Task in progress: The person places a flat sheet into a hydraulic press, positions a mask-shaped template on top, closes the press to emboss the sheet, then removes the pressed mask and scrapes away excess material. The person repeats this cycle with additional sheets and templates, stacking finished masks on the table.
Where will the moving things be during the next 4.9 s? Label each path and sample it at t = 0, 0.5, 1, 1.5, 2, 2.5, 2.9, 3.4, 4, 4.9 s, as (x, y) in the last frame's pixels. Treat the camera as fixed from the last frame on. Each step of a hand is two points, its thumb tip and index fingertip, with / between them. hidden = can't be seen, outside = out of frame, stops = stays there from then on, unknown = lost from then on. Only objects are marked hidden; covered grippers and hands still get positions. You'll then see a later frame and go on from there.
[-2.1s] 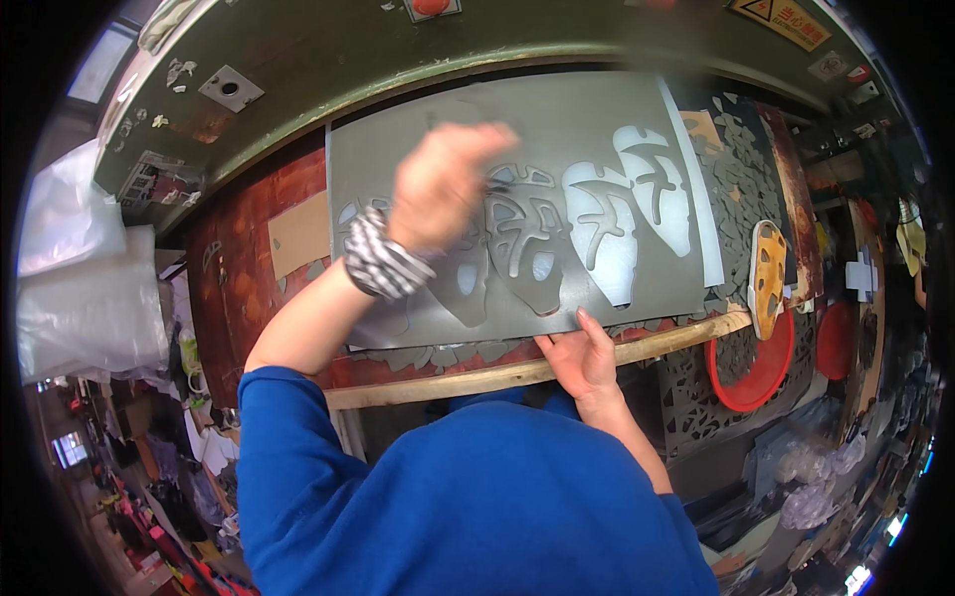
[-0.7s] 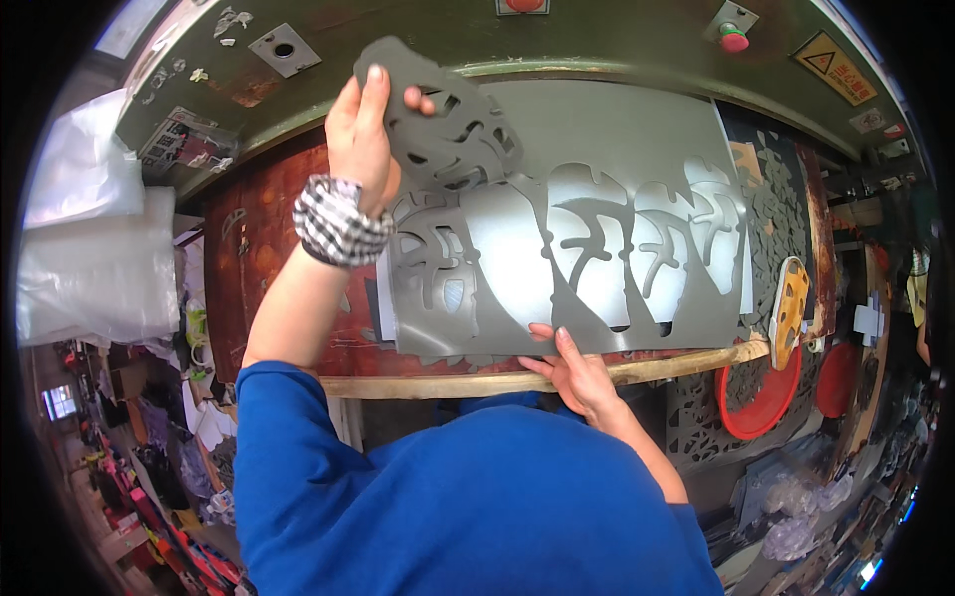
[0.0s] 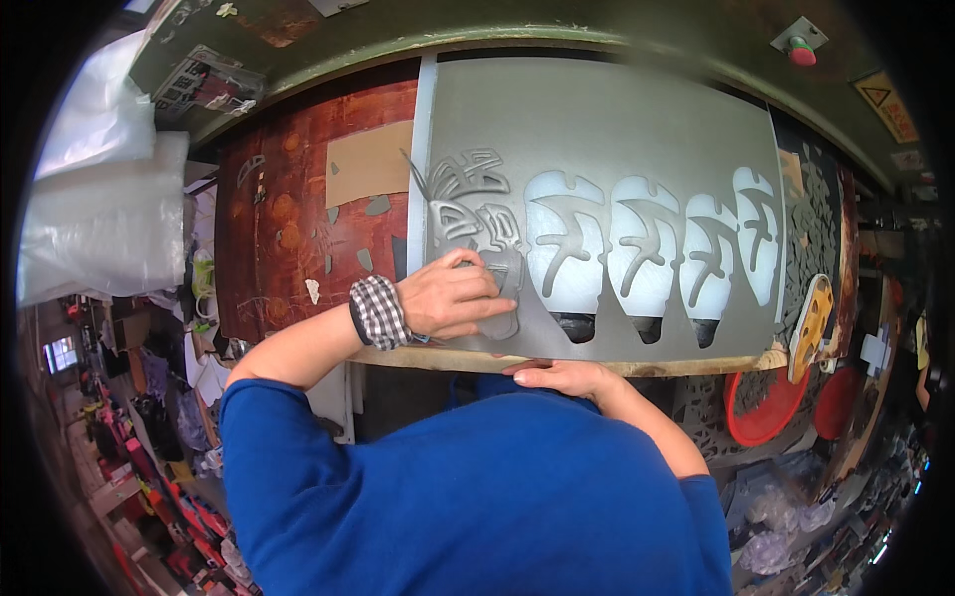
large gray sheet: (604, 201) (628, 188) (596, 186) (596, 188) (596, 188) (612, 188) (642, 223) (589, 196) (575, 181) (592, 173)
yellow mask-shaped cutting die: (810, 328) (810, 328) (810, 328) (810, 328) (810, 328) (810, 328) (810, 328) (813, 315) (833, 340) (740, 217)
stack of gray cut-out pieces: (475, 231) (301, 100) (187, 184) (318, 247) (349, 243) (328, 241) stops
pile of small gray scraps: (810, 223) (810, 223) (810, 223) (810, 223) (810, 223) (810, 223) (810, 223) (810, 223) (810, 223) (828, 243)
left hand: (479, 310)/(516, 290) (186, 111)/(221, 85) (136, 182)/(142, 164) (378, 284)/(375, 251) (296, 246)/(290, 235) (413, 266)/(406, 260) (411, 333)/(405, 331) (370, 205)/(368, 201) (360, 210)/(355, 205) (401, 216)/(389, 197)
right hand: (513, 372)/(496, 370) (540, 330)/(526, 330) (673, 343)/(646, 332) (775, 323)/(764, 311) (785, 325)/(781, 318) (778, 321)/(771, 325) (758, 391)/(759, 406) (774, 338)/(812, 320) (831, 380)/(819, 328) (776, 191)/(787, 174)

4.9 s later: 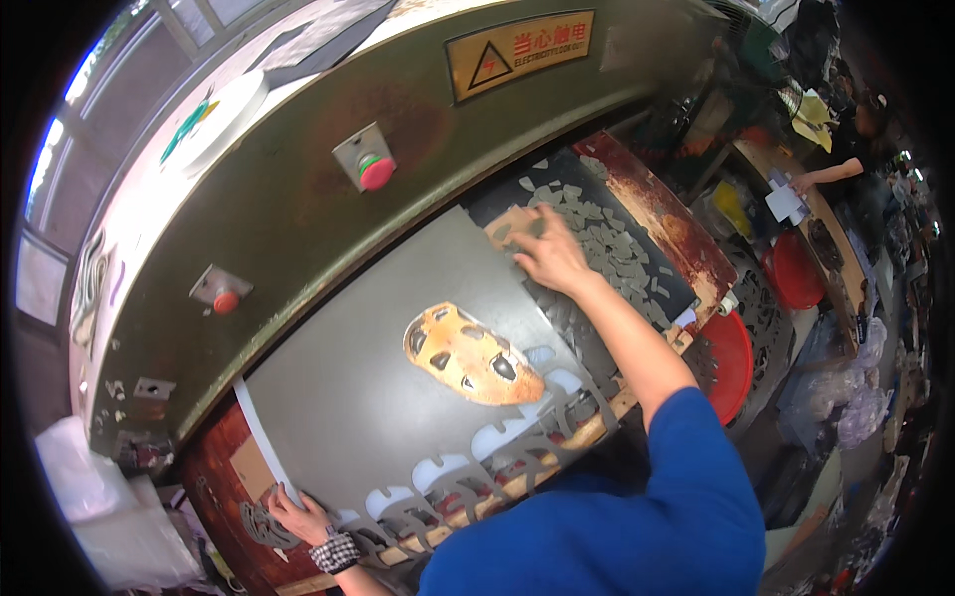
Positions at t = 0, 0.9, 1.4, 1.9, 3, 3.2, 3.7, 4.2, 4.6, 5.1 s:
yellow mask-shaped cutting die: (470, 355) (470, 355) (470, 355) (470, 355) (470, 355) (470, 355) (470, 355) (460, 360) (483, 366) (493, 464)
pile of small gray scraps: (600, 246) (620, 318) (618, 322) (654, 330) (661, 333) (681, 329) hidden hidden hidden hidden
left hand: (292, 494)/(277, 486) (615, 265)/(616, 246) (602, 388)/(588, 319) (641, 360)/(635, 295) (641, 368)/(655, 315) (671, 352)/(685, 310) (715, 382)/(712, 380) (491, 467)/(492, 451) (340, 526)/(332, 516) (382, 469)/(373, 448)
right hand: (523, 258)/(520, 232) (654, 288)/(652, 279) (573, 268)/(567, 243) (641, 303)/(633, 289) (657, 304)/(649, 284) (691, 322)/(685, 302) (741, 345)/(740, 333) (510, 397)/(476, 341) (530, 393)/(507, 320) (577, 455)/(493, 473)

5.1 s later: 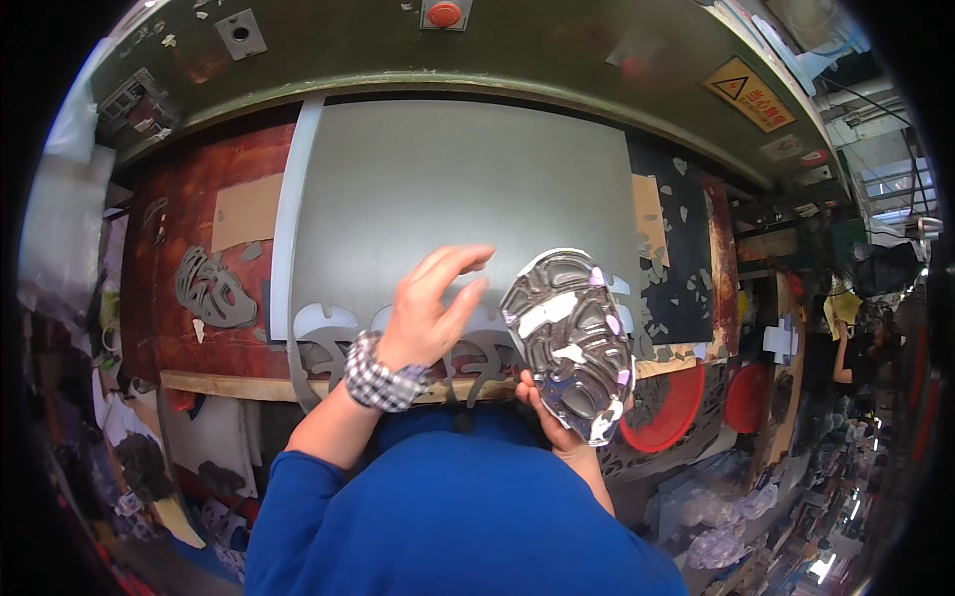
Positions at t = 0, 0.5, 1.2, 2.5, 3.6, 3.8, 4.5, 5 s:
yellow mask-shaped cutting die: (570, 343) (515, 354) (478, 358) (462, 348) (470, 332) (476, 319) (476, 261) (379, 216)
left hand: (476, 281)/(483, 255) (471, 300)/(470, 262) (447, 350)/(451, 338) (422, 346)/(432, 328) (424, 419)/(434, 407) (478, 393)/(475, 375) (318, 302)/(309, 285) (323, 293)/(310, 268)
right hand: (623, 379)/(539, 355) (597, 389)/(497, 352) (532, 401)/(467, 354) (510, 389)/(446, 347) (516, 371)/(452, 334) (523, 366)/(469, 347) (462, 325)/(448, 258) (338, 287)/(354, 209)

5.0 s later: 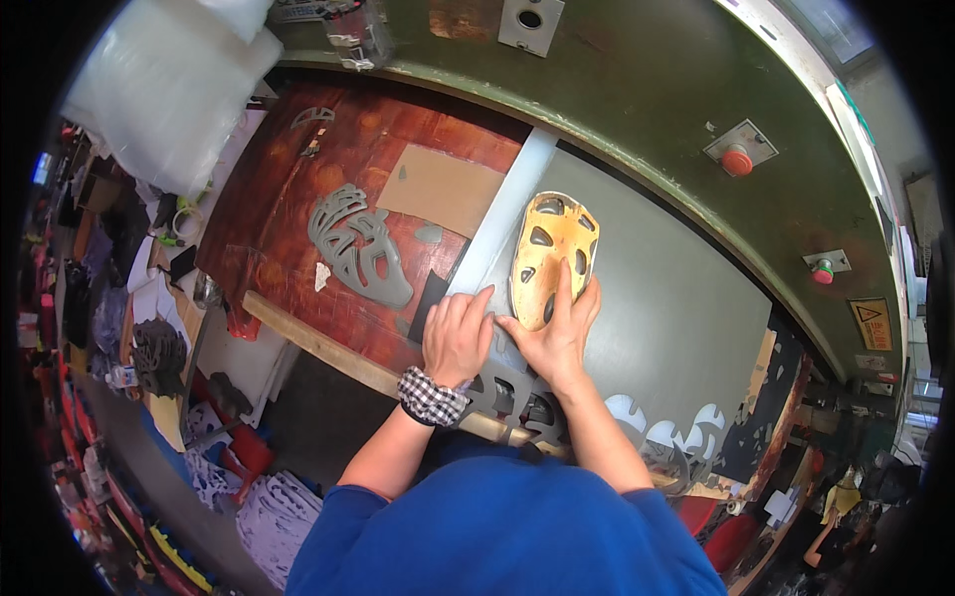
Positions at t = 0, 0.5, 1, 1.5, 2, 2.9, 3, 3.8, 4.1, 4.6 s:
large gray sheet: (627, 305) (591, 355) (575, 352) (593, 361) (615, 321) stops
yellow mask-shaped cutting die: (552, 259) (534, 280) (534, 280) (534, 280) (507, 355) (660, 462) (666, 464) (557, 457) (557, 457) (579, 418)
gray cut-out piece: hidden hidden hidden hidden hidden (481, 397) (478, 399) (382, 416) (360, 395) (357, 354)
red wooden sliding press table: (545, 283) (529, 320) (515, 331) (527, 347) (504, 411) (504, 411) (504, 411) (505, 420) (496, 429) (499, 338)
left hand: (487, 317)/(488, 288) (438, 335)/(437, 319) (446, 337)/(436, 339) (419, 387)/(421, 392) (430, 421)/(430, 407) (448, 406)/(446, 392) (443, 404)/(443, 392) (363, 434)/(360, 420) (359, 430)/(356, 417) (416, 378)/(408, 373)
right hand: (505, 319)/(568, 261) (777, 396)/(797, 406) (740, 432)/(768, 452) (708, 476)/(710, 472) (460, 450)/(510, 417) (618, 523)/(661, 495) (615, 523)/(661, 499) (647, 515)/(700, 505) (689, 561)/(711, 573) (688, 489)/(693, 487)

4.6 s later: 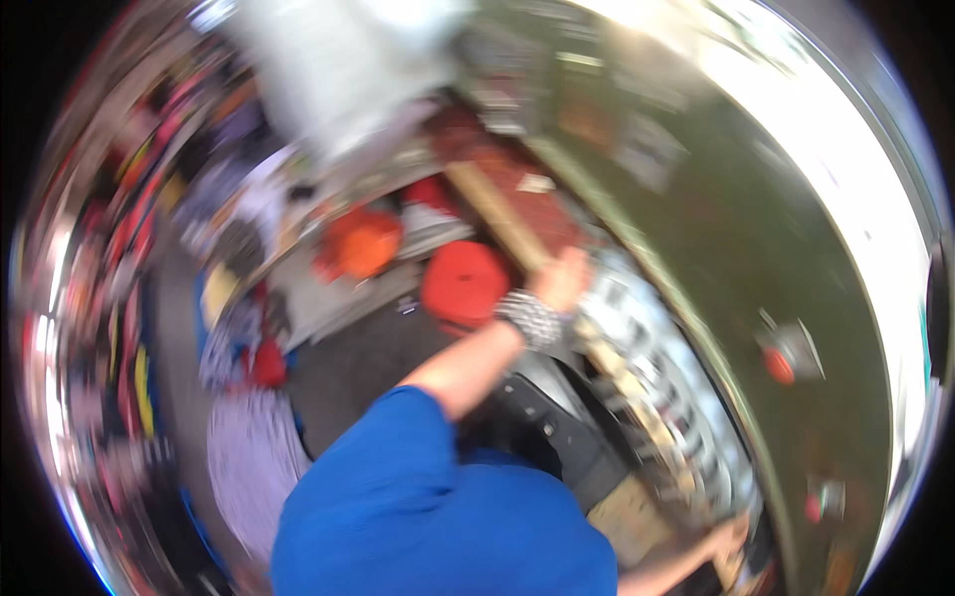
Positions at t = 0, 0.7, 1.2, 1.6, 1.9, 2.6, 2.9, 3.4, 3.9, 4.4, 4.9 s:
large gray sheet: (657, 380) (657, 380) (657, 380) (657, 380) (657, 380) (657, 380) (657, 380) (657, 380) (737, 282) (731, 315) (731, 315)
yellow mask-shaped cutting die: (704, 341) (735, 288) (728, 292) (756, 299) (770, 307) (765, 312) (772, 290) (772, 290) (772, 290) (772, 284) (779, 318)
gray cut-out piece: (554, 227) (578, 179) (555, 186) (605, 168) stops
gray cut-out pieces: hidden hidden hidden hidden (737, 303) (623, 232) (630, 232) (659, 189) (655, 176) (629, 186) (738, 270)
red wooden sliding press table: (612, 328) (654, 312) (654, 312) (654, 312) (654, 312) (654, 312) (666, 322) (676, 312) (680, 310) (679, 322) (690, 318)
left hand: (583, 270)/(576, 267) (574, 216)/(573, 213) (545, 189)/(521, 171) (726, 273)/(721, 267) (734, 272)/(722, 290) (608, 210)/(611, 220) (619, 216)/(612, 222) (654, 177)/(647, 186) (649, 180)/(640, 185) (611, 167)/(615, 179) (734, 250)/(735, 256)
right hand: (743, 517)/(743, 523) (709, 331)/(746, 306) (695, 331)/(738, 307) (749, 327)/(767, 322) (770, 339)/(777, 331) (731, 342)/(777, 325) (783, 311)/(813, 315) (847, 298)/(870, 329) (805, 381)/(800, 388) (753, 313)/(788, 300) (760, 341)/(784, 338)

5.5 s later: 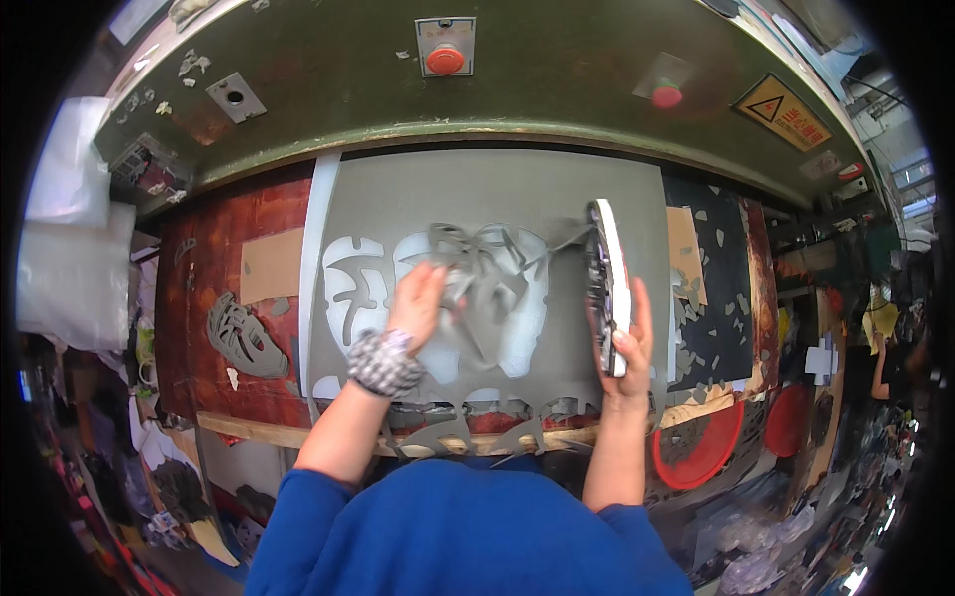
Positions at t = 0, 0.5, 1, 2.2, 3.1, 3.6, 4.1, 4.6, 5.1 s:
yellow mask-shaped cutting die: (607, 288) (720, 323) (596, 238) hidden hidden hidden hidden (576, 173) (578, 197)
gray cut-out pieces: (477, 291) (345, 296) (339, 281) (290, 227) (300, 222) (307, 220) (308, 211) (194, 230) (248, 284)
red wooden sliding press table: (463, 291) (463, 291) (463, 291) (463, 272) (474, 225) (470, 236) (434, 221) (428, 262) (428, 262)
left hand: (445, 267)/(455, 274) (307, 288)/(326, 280) (316, 277)/(319, 268) (285, 226)/(272, 229) (286, 203)/(276, 209) (286, 197)/(267, 204) (294, 205)/(281, 206) (188, 244)/(196, 244) (223, 304)/(201, 303)
right hand: (620, 334)/(633, 278) (745, 366)/(725, 311) (579, 302)/(616, 263) (706, 124)/(735, 140) (579, 164)/(593, 161) (572, 175)/(584, 176) (550, 225)/(559, 209) (584, 207)/(605, 183) (568, 259)/(591, 208)

